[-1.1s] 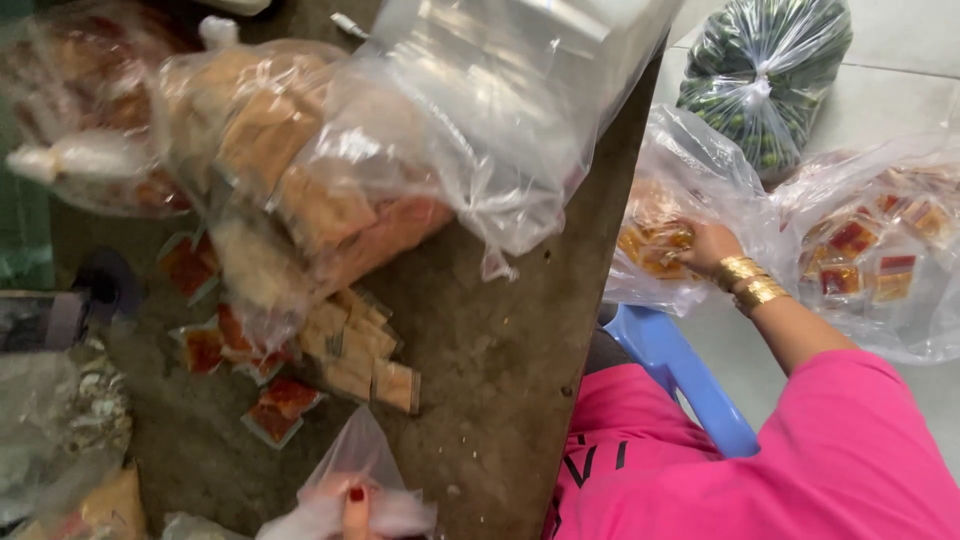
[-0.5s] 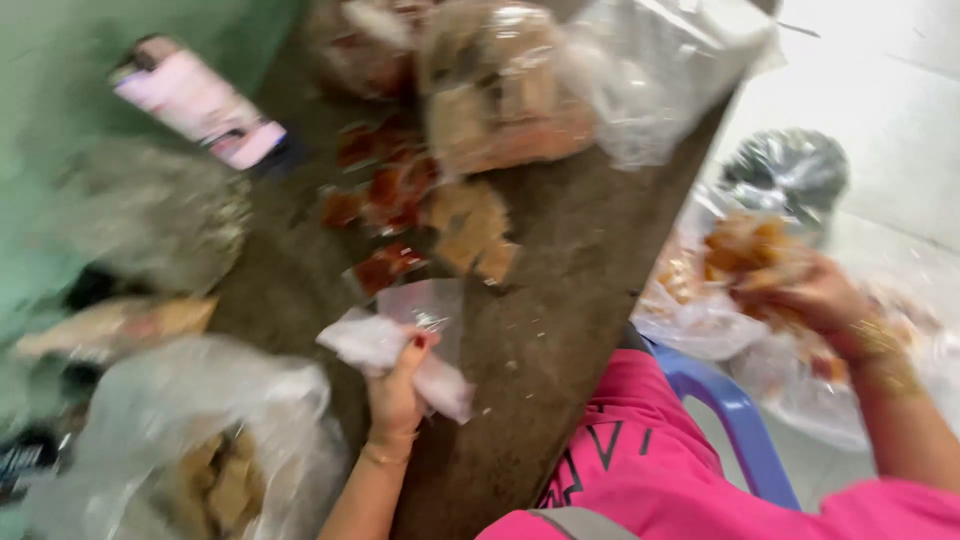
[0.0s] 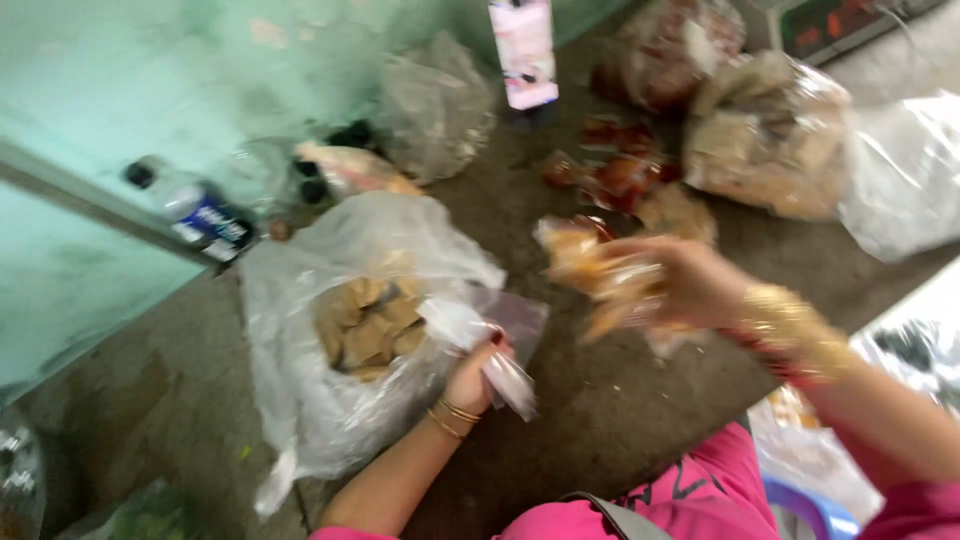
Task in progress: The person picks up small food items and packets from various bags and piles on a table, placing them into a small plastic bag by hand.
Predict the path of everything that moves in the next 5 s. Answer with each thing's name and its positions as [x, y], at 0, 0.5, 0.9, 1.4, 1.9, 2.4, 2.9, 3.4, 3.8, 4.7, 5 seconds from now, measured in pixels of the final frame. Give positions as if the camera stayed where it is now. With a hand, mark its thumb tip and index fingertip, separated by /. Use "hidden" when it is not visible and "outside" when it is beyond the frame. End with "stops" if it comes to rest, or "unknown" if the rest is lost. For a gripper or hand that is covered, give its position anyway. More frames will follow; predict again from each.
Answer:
bunch of yellow-orange seasoning packets: [600, 276] [550, 255] [564, 278] stops
folded bundle of small plastic bags: [477, 345] [510, 347] [503, 360] [530, 377] [537, 375] [536, 379] [539, 392] [537, 392] [542, 394] [550, 397] [547, 386]
small clear plastic bag: [513, 322] [555, 326] [571, 374] [593, 391] [598, 407] [597, 413] [604, 414] [590, 411] [596, 419] [612, 413] [607, 402]
red sauce packet: [591, 229] [591, 229] [591, 229] [611, 224] [636, 217] [624, 339] [613, 353] [601, 368] [609, 352] [625, 321] [691, 287]
left hand: [499, 336]/[503, 339] [543, 342]/[542, 328] [543, 367]/[539, 353] [560, 381]/[562, 378] [574, 392]/[568, 384] [572, 397]/[565, 389] [570, 395]/[568, 386] [570, 393]/[566, 387] [576, 395]/[573, 378] [583, 407]/[580, 408] [580, 393]/[574, 390]
right hand: [640, 318]/[606, 266] [589, 314]/[564, 229] [611, 345]/[603, 342] [613, 291]/[604, 283] [655, 221]/[631, 200] [636, 360]/[615, 317] [609, 405]/[592, 363] [614, 379]/[613, 373] [595, 396]/[590, 378] [645, 331]/[651, 320] [706, 294]/[706, 283]

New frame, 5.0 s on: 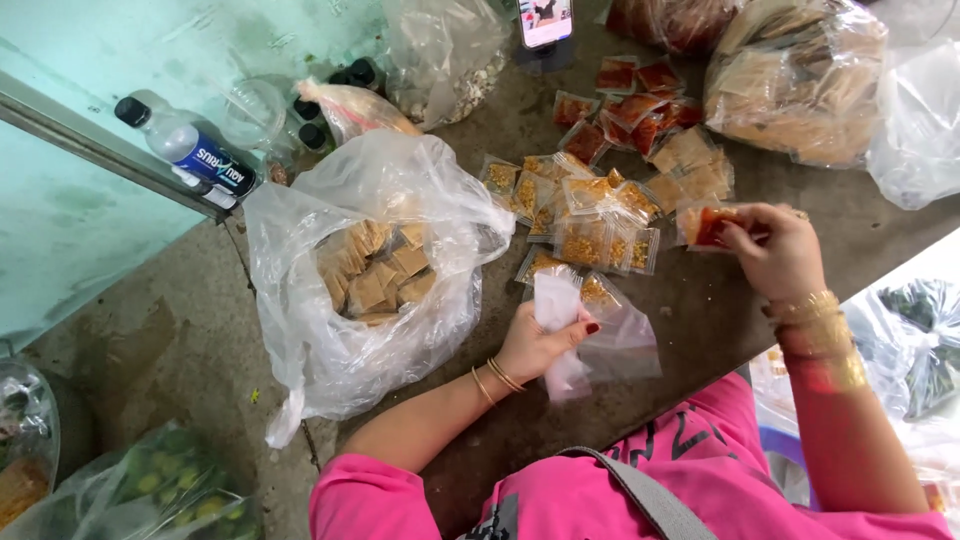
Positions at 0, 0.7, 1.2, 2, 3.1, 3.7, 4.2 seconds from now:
folded bundle of small plastic bags: [559, 321] [555, 318] [554, 319] [548, 317] [547, 319] [548, 316] [577, 360]
small clear plastic bag: [619, 336] [615, 307] [610, 317] [601, 326] [593, 328] [600, 339] [732, 347]
red sauce packet: [708, 226] [655, 272] [631, 289] [629, 300] [599, 316] [600, 336] [717, 354]
left hand: [592, 327]/[587, 325] [586, 327]/[584, 318] [584, 329]/[585, 325] [580, 325]/[582, 317] [582, 327]/[578, 320] [582, 322]/[579, 314] [583, 353]/[616, 337]
right hand: [724, 232]/[725, 221] [662, 271]/[661, 258] [645, 283]/[640, 269] [644, 294]/[626, 285] [607, 305]/[610, 306] [613, 323]/[607, 311] [792, 363]/[784, 358]

